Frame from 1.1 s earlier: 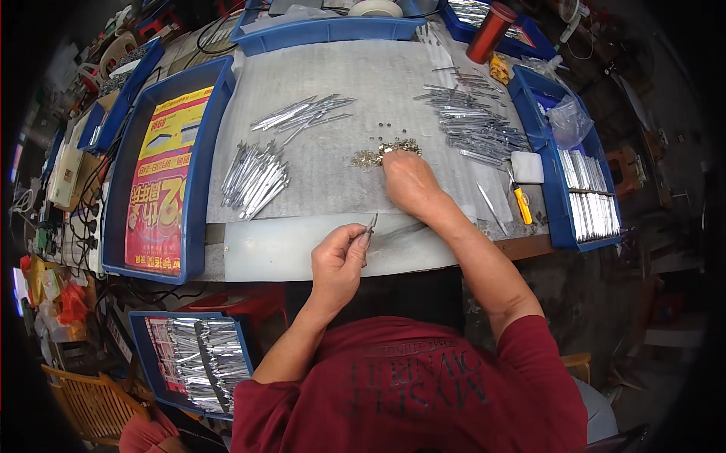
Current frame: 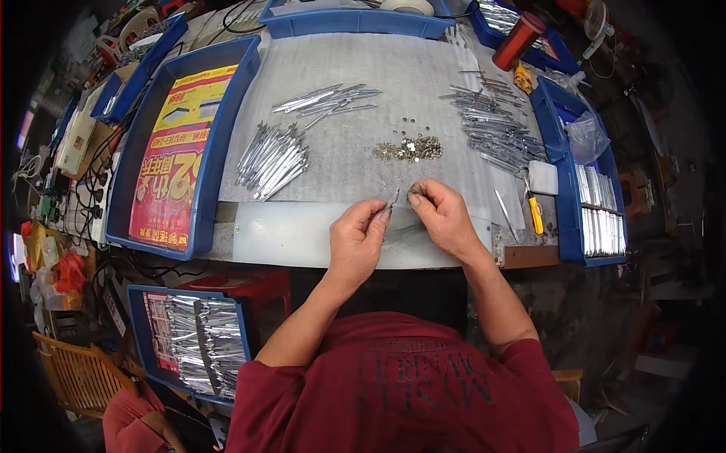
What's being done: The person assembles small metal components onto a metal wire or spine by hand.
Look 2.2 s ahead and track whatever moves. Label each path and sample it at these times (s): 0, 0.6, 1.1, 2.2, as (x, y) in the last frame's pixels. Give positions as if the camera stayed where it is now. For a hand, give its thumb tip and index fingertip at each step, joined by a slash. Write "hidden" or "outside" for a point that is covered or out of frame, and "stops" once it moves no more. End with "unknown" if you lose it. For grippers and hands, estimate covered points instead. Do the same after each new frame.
small metal ring component: (410, 195) (406, 205) stops
right hand: (414, 198)/(414, 198) (411, 209)/(411, 205) stops

